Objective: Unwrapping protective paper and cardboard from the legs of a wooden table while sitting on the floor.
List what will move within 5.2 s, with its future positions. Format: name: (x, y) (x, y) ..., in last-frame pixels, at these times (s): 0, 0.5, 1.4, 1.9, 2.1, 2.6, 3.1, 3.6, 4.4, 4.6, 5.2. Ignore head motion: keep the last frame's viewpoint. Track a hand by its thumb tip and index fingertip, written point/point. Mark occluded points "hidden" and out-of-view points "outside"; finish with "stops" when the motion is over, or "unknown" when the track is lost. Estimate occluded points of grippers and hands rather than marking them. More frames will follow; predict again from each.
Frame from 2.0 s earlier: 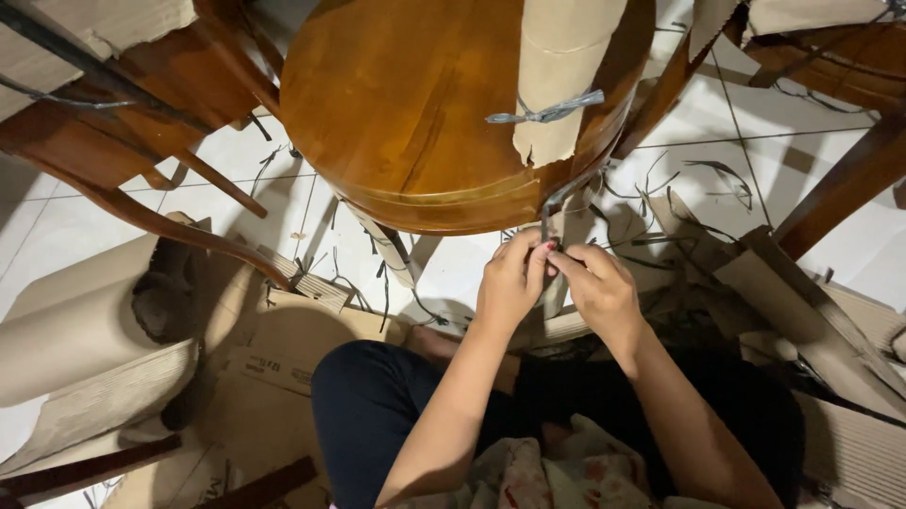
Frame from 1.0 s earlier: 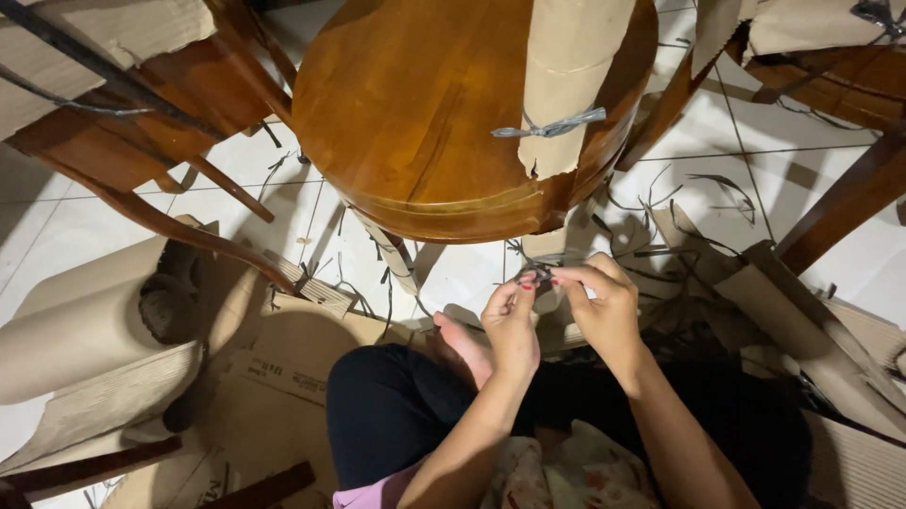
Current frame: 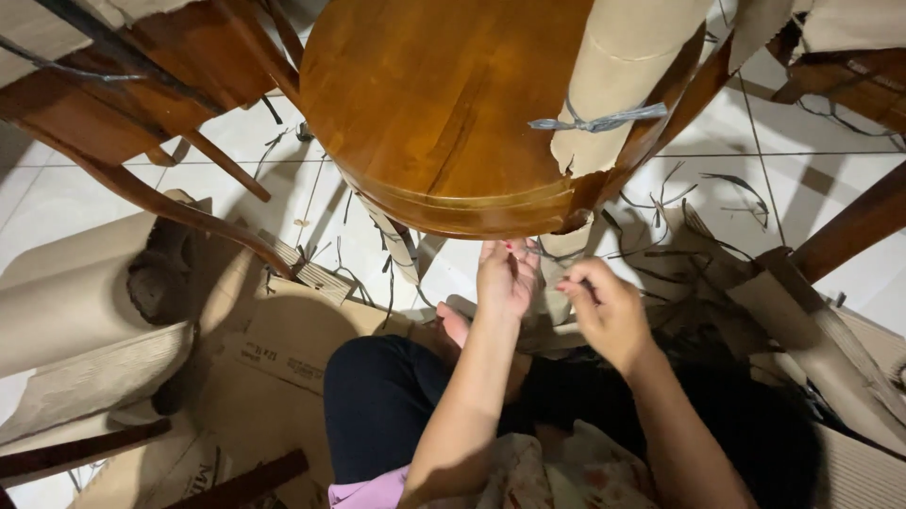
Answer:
left hand: (510, 236)/(502, 229) (503, 240)/(502, 234) (560, 267)/(559, 266) (554, 258)/(560, 266) (555, 253)/(562, 262) (555, 258)/(556, 257) (544, 268)/(551, 265) (543, 264)/(551, 266) (531, 265)/(534, 263) (517, 262)/(522, 257) (482, 292)/(482, 282)
right hand: (563, 283)/(572, 285) (577, 251)/(584, 251) (544, 289)/(550, 285) (562, 261)/(562, 263) (562, 258)/(563, 261) (561, 262)/(564, 255) (563, 252)/(561, 254) (559, 264)/(553, 259) (575, 263)/(559, 267) (589, 257)/(575, 260) (599, 320)/(601, 313)

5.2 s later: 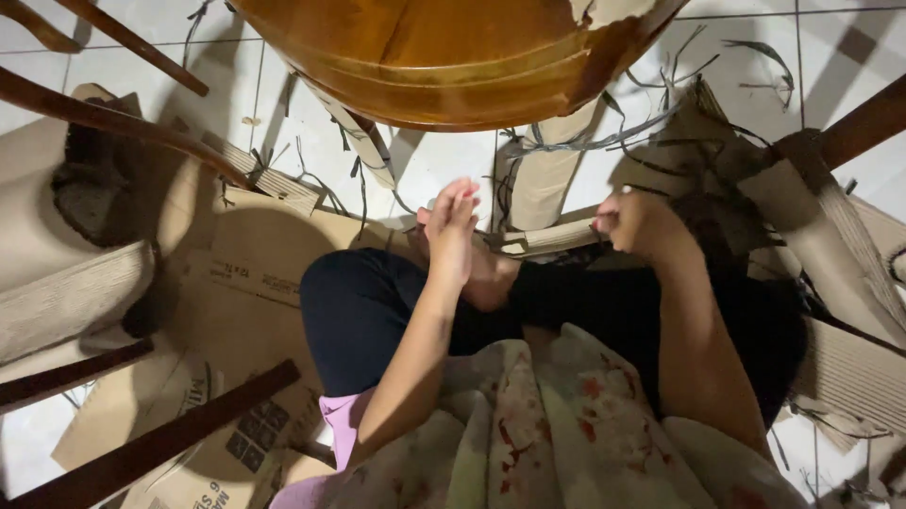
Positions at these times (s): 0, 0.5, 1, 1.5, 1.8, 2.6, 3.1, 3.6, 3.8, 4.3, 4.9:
thin dark plastic string: hidden hidden hidden (492, 203) (542, 209) (634, 157) (580, 150) (577, 181) (579, 185) (556, 209) (558, 199)
left hand: (470, 195)/(470, 184) (458, 223)/(451, 212) (463, 220)/(460, 215) (481, 206)/(493, 193) (543, 208)/(543, 203) (536, 240)/(537, 218) (501, 138)/(485, 111) (502, 162)/(502, 178) (502, 206)/(501, 206) (545, 224)/(563, 216) (535, 212)/(546, 194)
right hand: (601, 222)/(603, 214) (484, 251)/(475, 225) (501, 201)/(505, 209) (505, 213)/(502, 211) (541, 218)/(543, 220) (672, 173)/(665, 168) (588, 136)/(589, 139) (588, 165)/(593, 161) (598, 187)/(600, 181) (550, 237)/(547, 237) (551, 217)/(544, 219)

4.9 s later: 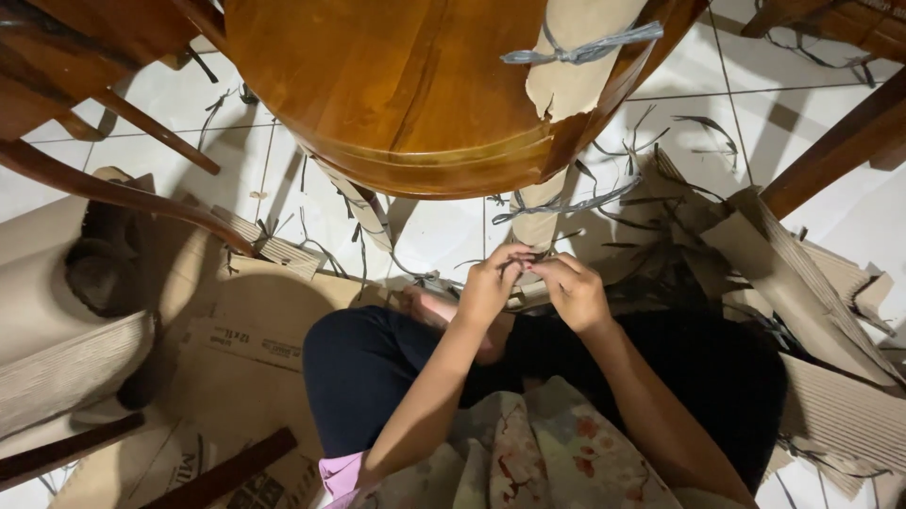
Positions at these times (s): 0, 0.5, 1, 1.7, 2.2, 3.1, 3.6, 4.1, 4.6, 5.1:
thin dark plastic string: (542, 252) (529, 255) (519, 267) (510, 257) (520, 249) stops
left hand: (522, 264)/(531, 248) (523, 249)/(510, 231) (516, 264)/(518, 265) (498, 246)/(506, 254) (488, 237)/(495, 237) (525, 250)/(522, 255) (518, 254)/(515, 258) (526, 269)/(508, 241) (517, 262)/(502, 249) (519, 257)/(496, 240)
right hand: (537, 268)/(530, 270) (533, 269)/(525, 266) (530, 272)/(524, 272) (517, 285)/(515, 280) (549, 257)/(549, 263) (521, 263)/(514, 258) (525, 258)/(517, 252) (532, 253)/(528, 250) (531, 261)/(524, 254) (529, 260)/(527, 258)

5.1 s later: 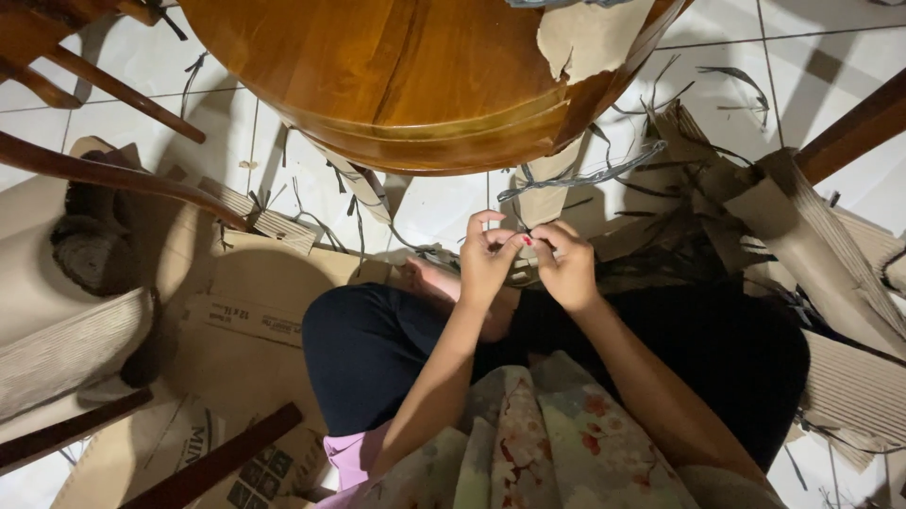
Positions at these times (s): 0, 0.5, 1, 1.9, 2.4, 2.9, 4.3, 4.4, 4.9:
dark plastic string: hidden hidden hidden (595, 207) (566, 210) (554, 234) (542, 267) (540, 267) (546, 261)
left hand: (524, 236)/(499, 217) (522, 246)/(498, 228) (510, 224)/(484, 231) (526, 274)/(505, 303) (503, 236)/(474, 192) (474, 235)/(490, 235) (518, 258)/(514, 265) (525, 256)/(517, 261) (532, 258)/(540, 261)
right hand: (534, 239)/(533, 237) (530, 245)/(528, 234) (556, 232)/(551, 222) (622, 231)/(615, 228) (570, 199)/(577, 210) (557, 211)/(558, 223) (540, 266)/(550, 267) (551, 268)/(555, 273) (547, 273)/(549, 283)

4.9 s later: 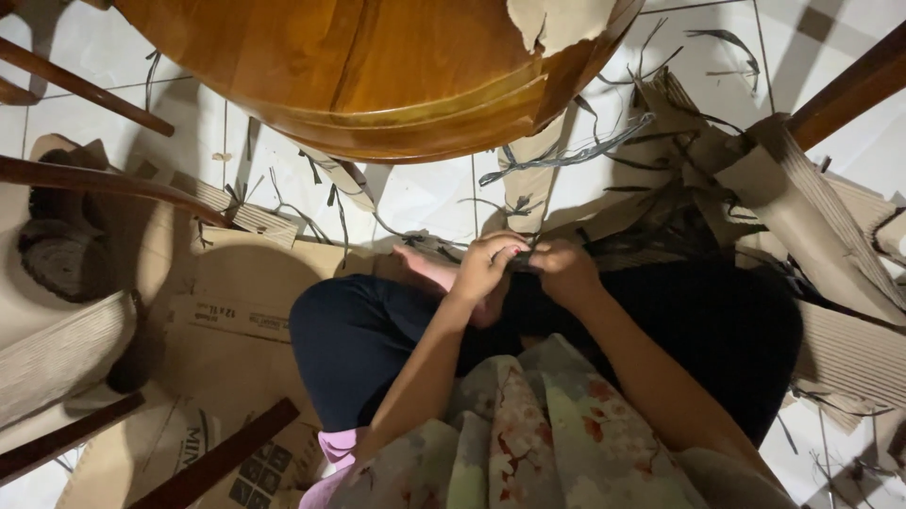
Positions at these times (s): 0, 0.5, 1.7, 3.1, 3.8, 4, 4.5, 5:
dark plastic string: (534, 245) (536, 239) (578, 199) (554, 221) (525, 250) (526, 254) (514, 247) (512, 241)
left hand: (518, 243)/(527, 246) (515, 254)/(528, 238) (492, 233)/(496, 229) (496, 254)/(495, 251) (513, 246)/(523, 248) (519, 249)/(532, 252) (518, 249)/(516, 240) (508, 234)/(477, 206)
right hand: (535, 257)/(538, 268) (527, 262)/(528, 263) (667, 198)/(664, 199) (565, 222)/(567, 219) (530, 264)/(536, 272) (529, 266)/(523, 269) (518, 245)/(522, 245) (517, 250)/(515, 251)

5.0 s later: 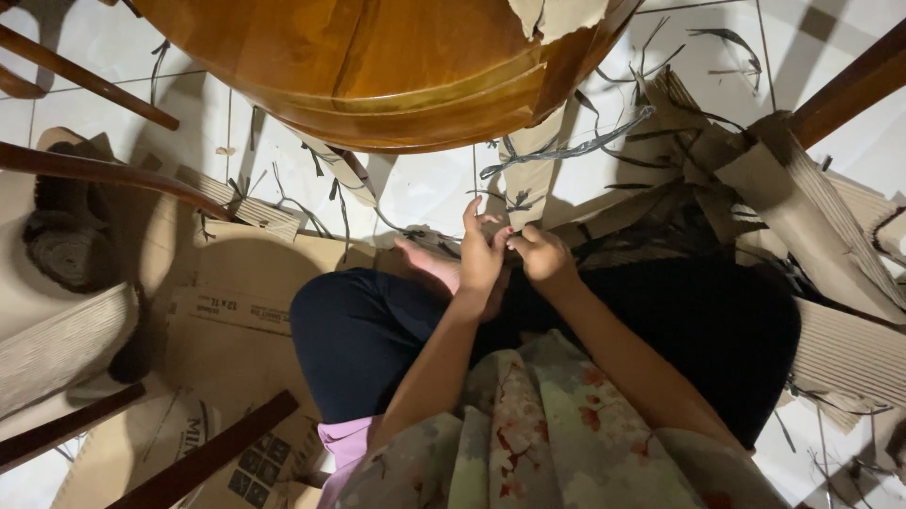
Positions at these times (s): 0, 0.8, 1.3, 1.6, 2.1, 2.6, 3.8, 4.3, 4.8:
left hand: (508, 229)/(478, 201) (524, 249)/(511, 233) (521, 249)/(515, 237) (522, 244)/(520, 241) (497, 235)/(496, 240) (486, 222)/(487, 229) (524, 236)/(526, 229) (518, 232)/(517, 231) (511, 231)/(510, 235)
right hand: (518, 245)/(515, 247) (521, 245)/(526, 237) (522, 243)/(521, 238) (522, 241)/(522, 236) (522, 242)/(527, 236) (544, 229)/(540, 231) (523, 237)/(514, 231) (532, 233)/(525, 235) (539, 236)/(527, 234)

